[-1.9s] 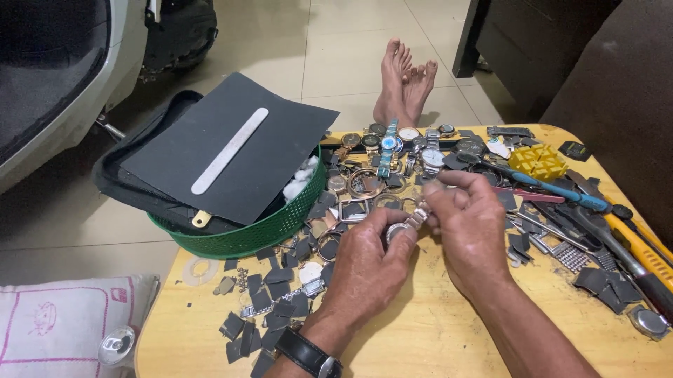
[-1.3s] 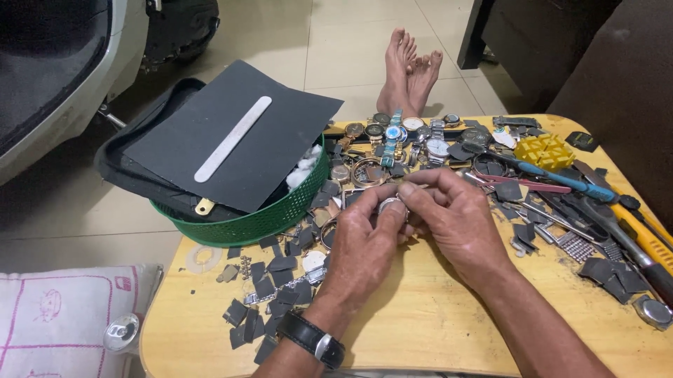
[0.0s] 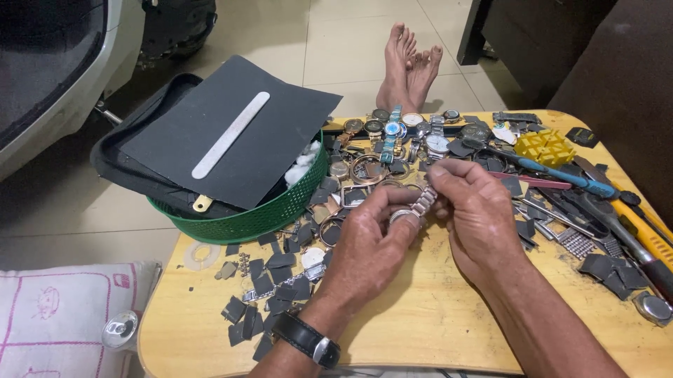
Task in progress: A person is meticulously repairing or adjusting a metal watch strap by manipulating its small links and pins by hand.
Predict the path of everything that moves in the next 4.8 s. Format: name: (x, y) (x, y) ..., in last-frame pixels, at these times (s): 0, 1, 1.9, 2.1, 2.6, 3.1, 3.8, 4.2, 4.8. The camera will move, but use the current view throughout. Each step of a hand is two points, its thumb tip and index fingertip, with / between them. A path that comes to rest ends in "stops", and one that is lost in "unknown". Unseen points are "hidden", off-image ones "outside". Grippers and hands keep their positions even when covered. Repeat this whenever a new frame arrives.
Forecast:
metal link-strap wristwatch: (413, 211) (410, 208) hidden hidden (407, 217) (405, 217) (413, 210) (408, 209) (397, 191)
small dark sandpaper piece: (429, 182) (436, 176) (428, 188) hidden hidden hidden (430, 187) (422, 195) hidden
left hand: (411, 222)/(416, 198) (405, 221)/(415, 202) (398, 203)/(403, 223) (401, 201)/(418, 201) (405, 219)/(428, 197) (406, 206)/(413, 196) (409, 216)/(420, 226) (404, 213)/(417, 222) (391, 189)/(407, 190)
right hand: (433, 172)/(437, 162) (441, 168)/(446, 163) (438, 176)/(433, 167) (411, 194)/(404, 185) (418, 186)/(420, 172) (421, 189)/(427, 169) (435, 174)/(444, 162) (427, 180)/(437, 163) (422, 179)/(428, 176)

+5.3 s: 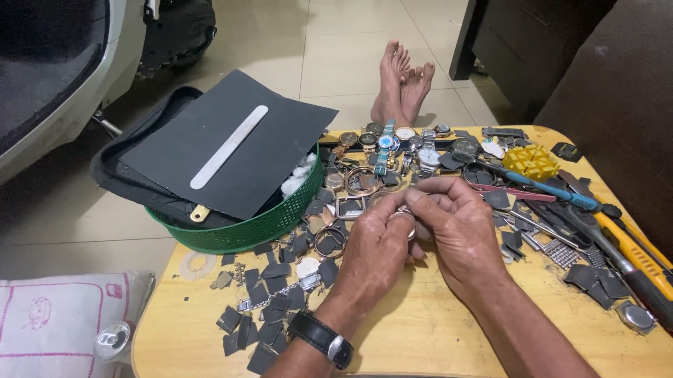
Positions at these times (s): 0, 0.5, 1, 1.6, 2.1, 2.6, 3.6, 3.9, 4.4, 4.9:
left hand: (403, 218)/(418, 194) (400, 218)/(413, 191) (397, 217)/(407, 188) (402, 222)/(405, 190) (396, 220)/(398, 191) (408, 219)/(412, 199) (410, 223)/(423, 221) (410, 214)/(421, 222) (408, 212)/(417, 223) (403, 217)/(417, 195)
right hand: (412, 194)/(420, 187) (406, 193)/(415, 187) (409, 204)/(405, 189) (414, 199)/(416, 186) (414, 200)/(413, 185) (419, 193)/(418, 183) (428, 198)/(429, 179) (428, 195)/(428, 180) (426, 188)/(427, 181) (406, 199)/(408, 185)

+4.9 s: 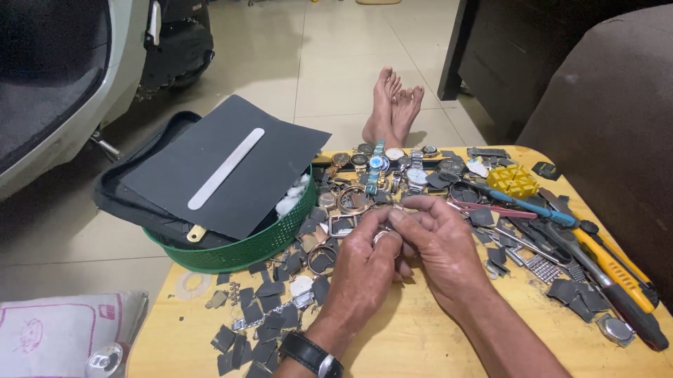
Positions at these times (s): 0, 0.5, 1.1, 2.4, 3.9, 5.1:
left hand: (394, 235)/(407, 213) (395, 238)/(393, 207) (390, 242)/(379, 205) (396, 241)/(407, 238) (386, 230)/(396, 214) (393, 235)/(400, 220)
right hand: (397, 217)/(399, 204) (403, 218)/(404, 201) (397, 224)/(400, 201) (421, 212)/(423, 197) (388, 218)/(397, 213) (416, 207)/(421, 200)

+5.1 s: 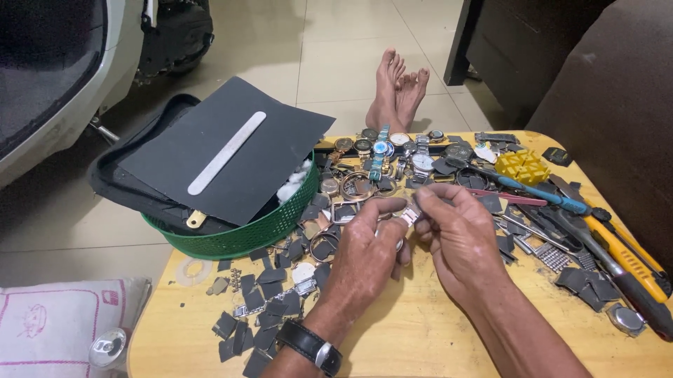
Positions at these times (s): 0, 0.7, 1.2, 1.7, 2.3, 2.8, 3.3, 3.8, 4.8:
metal link-strap wristwatch: (404, 219) (402, 219) (401, 223) (403, 222) (406, 219) (388, 221) (403, 224) stops
small dark sandpaper piece: (415, 202) (424, 192) (417, 203) (421, 203) (429, 188) hidden hidden hidden hidden
left hand: (397, 222)/(404, 207) (400, 227)/(408, 224) (404, 229)/(410, 233) (406, 228)/(412, 234) (405, 227)/(411, 234) (399, 227)/(411, 213) (407, 237)/(389, 186) (407, 237)/(392, 190) (408, 225)/(415, 233)
right hand: (421, 193)/(426, 186) (433, 191)/(433, 184) (427, 197)/(426, 185) (430, 194)/(428, 184) (440, 187)/(438, 182) (397, 205)/(398, 198) (412, 199)/(416, 193) (414, 199)/(424, 181) (419, 197)/(423, 185)

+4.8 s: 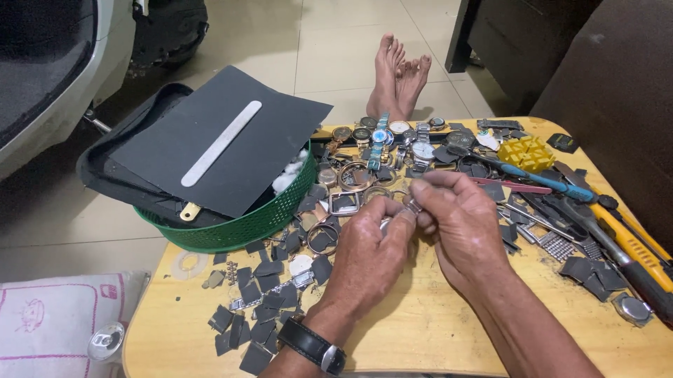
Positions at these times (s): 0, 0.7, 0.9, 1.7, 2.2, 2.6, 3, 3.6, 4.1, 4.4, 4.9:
metal link-strap wristwatch: (403, 215) (399, 214) (395, 211) (400, 210) (403, 211) (386, 215) (387, 213) (403, 218) (404, 218) (394, 213) (396, 210)
small dark sandpaper piece: hidden hidden hidden (417, 192) (432, 179) (428, 183) (424, 186) (417, 192) stops
left hand: (407, 218)/(415, 227) (395, 219)/(409, 188) (396, 219)/(405, 196) (393, 220)/(405, 208) (402, 223)/(411, 215) (402, 227)/(411, 209) (400, 216)/(411, 202) (411, 224)/(422, 212) (414, 227)/(422, 225) (402, 214)/(412, 215) (404, 210)/(412, 216)
right hand: (419, 190)/(423, 177) (404, 195)/(414, 176) (409, 192)/(417, 180) (421, 180)/(436, 171) (439, 172)/(445, 169) (393, 189)/(404, 187) (403, 184)/(417, 176) (421, 178)/(431, 174) (426, 180)/(434, 173) (417, 190)/(432, 171) (421, 183)/(428, 173)

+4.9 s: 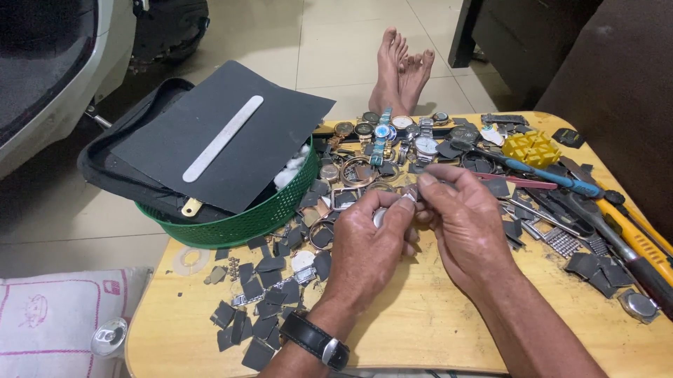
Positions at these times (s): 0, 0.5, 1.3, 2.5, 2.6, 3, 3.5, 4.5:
metal link-strap wristwatch: (397, 206) (399, 205) (410, 212) (404, 211) (404, 212) (404, 209) (409, 209) (385, 205)
left hand: (406, 206)/(414, 212) (404, 206)/(413, 210) (413, 212)/(422, 223) (401, 212)/(417, 217) (402, 211)/(416, 219) (396, 209)/(413, 217) (399, 212)/(416, 220) (385, 219)/(380, 183)
right hand: (423, 179)/(430, 169) (427, 177)/(425, 165) (425, 180)/(433, 171) (413, 185)/(419, 176) (410, 187)/(416, 177) (412, 187)/(407, 174) (419, 179)/(425, 174) (399, 194)/(407, 184)

